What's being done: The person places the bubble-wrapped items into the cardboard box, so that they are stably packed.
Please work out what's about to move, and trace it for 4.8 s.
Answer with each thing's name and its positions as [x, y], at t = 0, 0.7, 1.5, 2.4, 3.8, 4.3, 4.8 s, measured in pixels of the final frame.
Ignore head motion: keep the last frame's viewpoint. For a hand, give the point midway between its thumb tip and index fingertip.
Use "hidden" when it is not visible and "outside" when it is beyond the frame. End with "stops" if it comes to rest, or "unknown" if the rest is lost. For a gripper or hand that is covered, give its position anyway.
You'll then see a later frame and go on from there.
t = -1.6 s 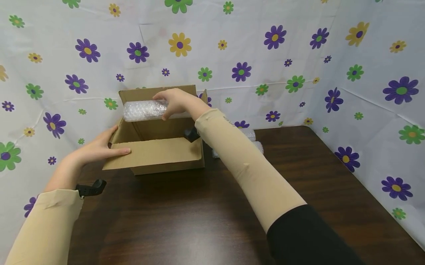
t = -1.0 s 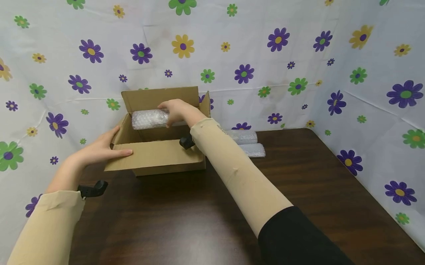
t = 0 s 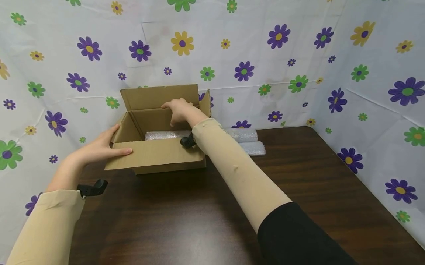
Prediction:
flat bubble-wrapped item: [249, 149] [249, 149] [249, 149] [249, 149] [237, 150] stops
right hand: [164, 115] [159, 116] [203, 120] [237, 145] [236, 151] unknown

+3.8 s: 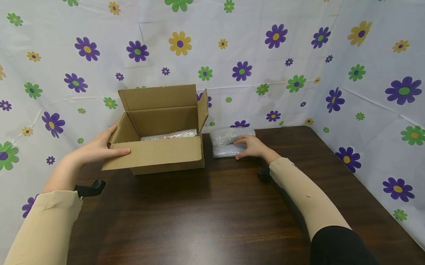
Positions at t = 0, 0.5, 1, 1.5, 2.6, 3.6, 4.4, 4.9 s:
flat bubble-wrapped item: [234, 150] [234, 152] [235, 153] [235, 154] [236, 153] [241, 141] [215, 123] [170, 105]

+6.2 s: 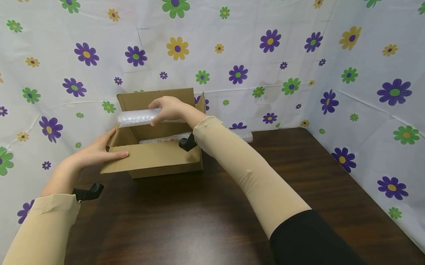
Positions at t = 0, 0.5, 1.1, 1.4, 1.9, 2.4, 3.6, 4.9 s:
flat bubble-wrapped item: [143, 117] [148, 126] [150, 133] [152, 136] hidden hidden hidden hidden
thick bubble-wrapped roll: [242, 136] [242, 136] [242, 136] [242, 136] [242, 136] [242, 136] [242, 136] [229, 138]
right hand: [147, 115] [151, 124] unknown

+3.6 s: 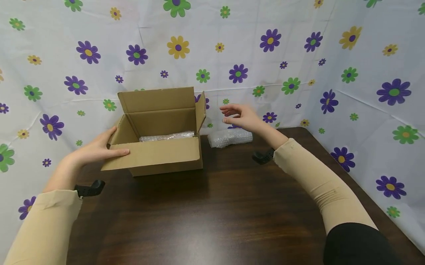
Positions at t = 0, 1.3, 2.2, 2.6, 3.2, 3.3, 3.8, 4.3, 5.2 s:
thick bubble-wrapped roll: [230, 137] [228, 136] [228, 136] [227, 135] [228, 132] [228, 131] [231, 130] [237, 130] [241, 118]
right hand: [221, 113] [228, 133] [226, 136] [227, 136] [227, 133] [227, 132] [230, 130] [237, 129] [240, 117]

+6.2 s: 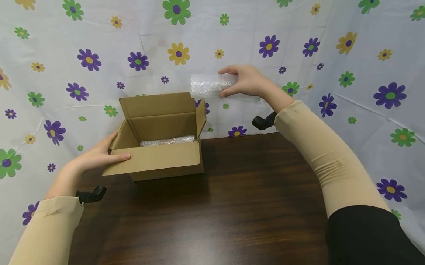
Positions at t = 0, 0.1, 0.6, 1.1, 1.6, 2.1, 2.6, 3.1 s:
thick bubble-wrapped roll: [219, 85] [215, 85] [195, 89] [178, 93] [157, 97] [148, 105] [149, 115] [155, 123]
right hand: [219, 83] [214, 82] [196, 85] [180, 87] [160, 92] [151, 102] [153, 112] [158, 119]

